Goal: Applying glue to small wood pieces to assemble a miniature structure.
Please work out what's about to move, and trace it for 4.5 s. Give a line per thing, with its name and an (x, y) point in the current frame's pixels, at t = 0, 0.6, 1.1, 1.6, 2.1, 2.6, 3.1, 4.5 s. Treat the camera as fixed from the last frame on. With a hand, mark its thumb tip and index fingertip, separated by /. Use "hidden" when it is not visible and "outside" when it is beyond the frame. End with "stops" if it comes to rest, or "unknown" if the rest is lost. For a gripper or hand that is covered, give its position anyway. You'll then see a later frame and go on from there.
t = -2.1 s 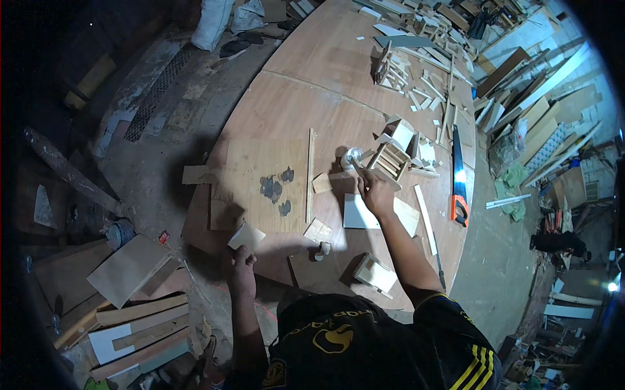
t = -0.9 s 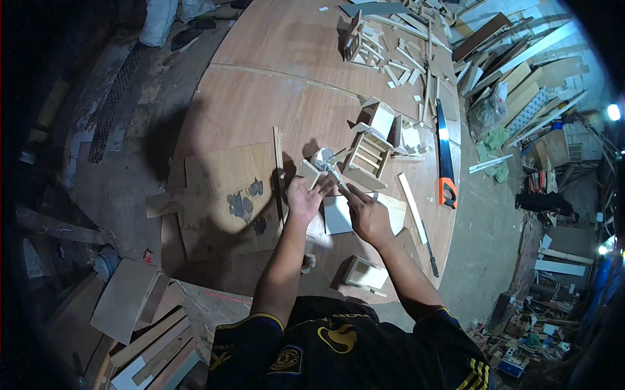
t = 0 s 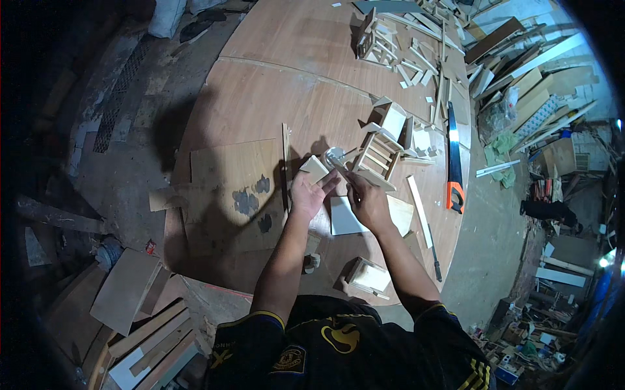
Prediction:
small square plywood piece: (313, 169) (313, 169) (312, 170) (311, 172) (301, 179) (294, 186) (263, 206) (336, 289)
wooden glue applicator stick: (343, 171) (354, 168) (348, 164) (352, 162) (340, 159) (336, 160) (340, 166) (340, 166)
small tan sanding pad: (302, 189) (302, 189) (302, 189) (302, 189) (302, 189) (302, 189) (302, 189) (390, 282)
left hand: (307, 170)/(319, 160) (305, 170)/(317, 159) (305, 172)/(317, 160) (303, 173)/(314, 161) (294, 182)/(307, 171) (286, 187)/(299, 175) (256, 212)/(259, 203) (327, 290)/(327, 275)
right hand: (350, 188)/(349, 176) (362, 180)/(360, 169) (360, 174)/(359, 167) (368, 176)/(364, 167) (358, 182)/(351, 175) (352, 181)/(346, 182) (323, 216)/(324, 204) (387, 278)/(394, 263)

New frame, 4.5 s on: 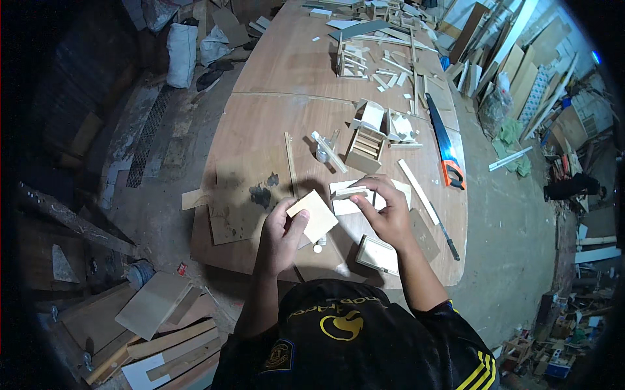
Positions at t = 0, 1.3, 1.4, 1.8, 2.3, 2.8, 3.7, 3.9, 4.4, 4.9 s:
small square plywood piece: (313, 215) (348, 278) (348, 277) (369, 285) (367, 281) (358, 284) (365, 279) (359, 274) (383, 278) (376, 277)
small tan sanding pad: (350, 192) (408, 274) (412, 267) (425, 233) (430, 250) (426, 289) (415, 290) (438, 251) (426, 270) (444, 269)
left hand: (304, 212)/(306, 205) (339, 280)/(331, 267) (342, 280)/(333, 266) (357, 286)/(349, 266) (347, 295)/(349, 263) (347, 293)/(341, 269) (355, 287)/(349, 268) (344, 284)/(342, 267) (368, 278)/(367, 266) (359, 280)/(357, 264)
right hand: (354, 199)/(357, 186) (404, 271)/(400, 265) (409, 264)/(402, 256) (423, 230)/(416, 212) (427, 241)/(426, 227) (419, 274)/(420, 269) (421, 268)/(415, 270) (434, 248)/(436, 233) (415, 258)/(417, 246) (426, 269)/(421, 259)

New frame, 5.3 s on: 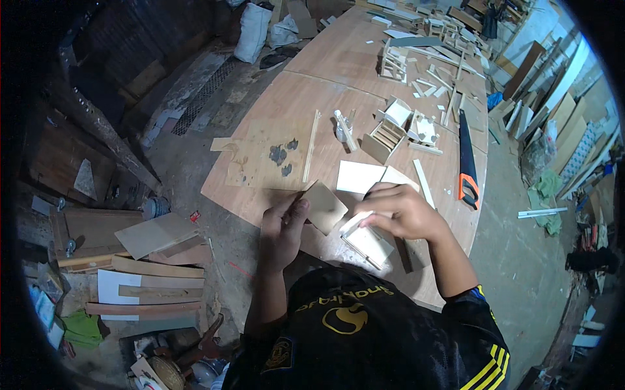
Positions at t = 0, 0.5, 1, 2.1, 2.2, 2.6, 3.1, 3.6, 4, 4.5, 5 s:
small square plywood piece: (322, 207) (308, 197) (333, 220) (300, 230) (296, 217) (261, 204) (243, 193) (238, 187) (252, 176) (257, 168) (256, 160)
wooden glue applicator stick: (345, 131) (345, 131) (345, 131) (345, 131) (345, 131) (345, 131) (345, 131) (345, 131) (345, 131) (349, 130) (316, 137)
small tan sanding pad: (355, 222) (355, 211) (357, 168) (322, 173) (325, 166) (342, 174) (294, 152) (314, 132) (321, 132) stops
left hand: (303, 199)/(315, 194) (287, 190)/(297, 184) (308, 215)/(322, 204) (276, 210)/(299, 212) (275, 206)/(294, 203) (248, 206)/(253, 202) (231, 194)/(236, 192) (226, 187)/(232, 187) (239, 173)/(245, 174) (243, 166)/(251, 164) (240, 152)/(254, 152)
right hand: (367, 219)/(359, 204) (363, 214)/(358, 201) (355, 186)/(352, 161) (334, 193)/(335, 170) (339, 183)/(340, 164) (349, 179)/(349, 179) (301, 163)/(305, 160) (319, 143)/(321, 142) (344, 158)/(350, 154) (350, 149)/(358, 142) (336, 156)/(323, 157)

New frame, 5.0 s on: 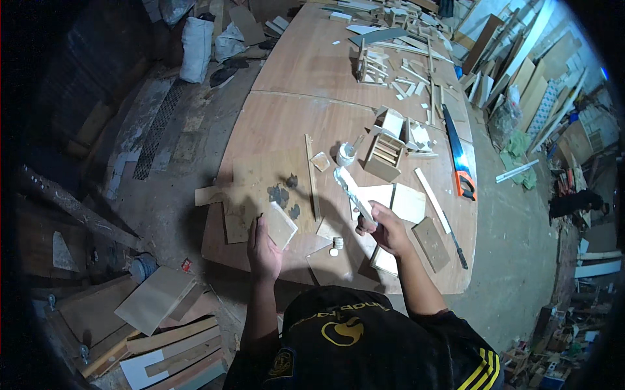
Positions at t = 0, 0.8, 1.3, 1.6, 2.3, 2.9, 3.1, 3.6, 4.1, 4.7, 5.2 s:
small square plywood piece: (279, 225) (414, 257) (401, 251) (398, 250) (424, 240) (425, 247) (426, 244) (436, 259) (437, 266) (443, 266) (439, 259)
wooden glue applicator stick: (354, 194) (464, 260) (467, 253) (458, 245) (447, 207) (456, 208) (478, 239) (474, 254) (471, 249) (472, 263) (478, 255)
left hand: (258, 223)/(271, 215) (397, 259)/(403, 244) (404, 259)/(393, 243) (402, 253)/(393, 240) (427, 245)/(417, 231) (429, 245)/(423, 234) (424, 246)/(423, 234) (422, 250)/(439, 249) (437, 260)/(441, 259) (440, 261)/(448, 255) (434, 255)/(443, 248)
right hand: (376, 208)/(358, 209) (460, 275)/(466, 255) (465, 265)/(468, 245) (458, 258)/(459, 239) (436, 237)/(437, 216) (452, 237)/(451, 218) (476, 250)/(474, 232) (472, 257)/(478, 245) (472, 254)/(476, 240) (474, 259)/(474, 247) (477, 251)/(480, 238)

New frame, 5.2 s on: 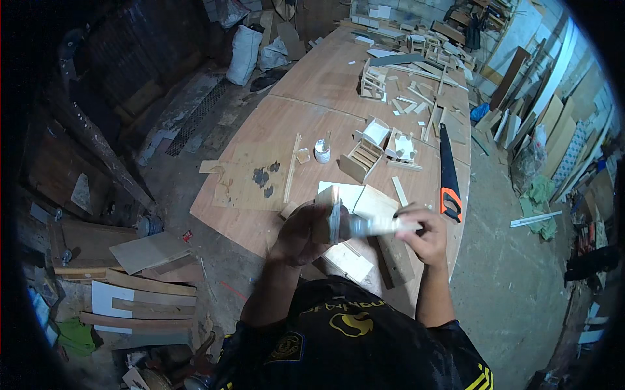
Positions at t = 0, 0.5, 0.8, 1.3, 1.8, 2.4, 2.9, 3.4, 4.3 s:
small square plywood piece: (327, 214) (328, 204) (331, 205) (336, 211) (336, 218) (336, 224) (334, 219) (335, 217) (323, 212)
wooden glue applicator stick: (381, 226) (391, 200) (391, 211) (392, 213) (388, 205) (386, 204) (383, 228) (381, 200) (376, 217)
left hand: (319, 206)/(334, 204) (328, 200)/(332, 190) (333, 199)/(329, 194) (322, 205)/(340, 197) (319, 211)/(345, 202) (327, 206)/(348, 202) (324, 203)/(341, 201) (323, 201)/(346, 196) (310, 198)/(334, 198)
right hand: (394, 232)/(398, 216) (412, 218)/(414, 201) (415, 225)/(413, 207) (410, 225)/(408, 209) (401, 223)/(405, 207) (400, 222)/(403, 208) (402, 223)/(403, 209) (398, 219)/(400, 205) (393, 230)/(392, 214)

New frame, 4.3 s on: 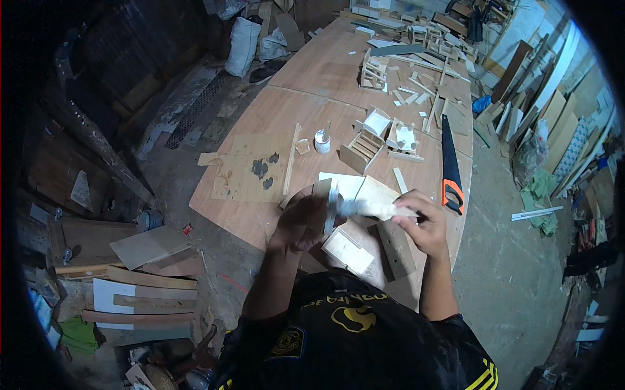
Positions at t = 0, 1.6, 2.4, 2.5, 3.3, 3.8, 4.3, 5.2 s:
small square plywood piece: (323, 205) (326, 201) (325, 200) (325, 201) (309, 207) (278, 188) (234, 188) (248, 185)
wooden glue applicator stick: (377, 210) (375, 221) (377, 212) (378, 197) (363, 186) (344, 155) (334, 139) (323, 150)
left hand: (309, 190)/(334, 190) (316, 192)/(333, 191) (321, 190)/(334, 190) (319, 189)/(332, 190) (297, 200)/(319, 194) (271, 186)/(282, 184) (233, 182)/(233, 183) (250, 185)/(246, 183)
right hand: (394, 224)/(394, 207) (393, 228)/(386, 211) (391, 226)/(385, 212) (396, 217)/(392, 201) (382, 208)/(378, 192) (357, 171)/(358, 162) (340, 139)/(346, 138) (326, 144)/(335, 143)

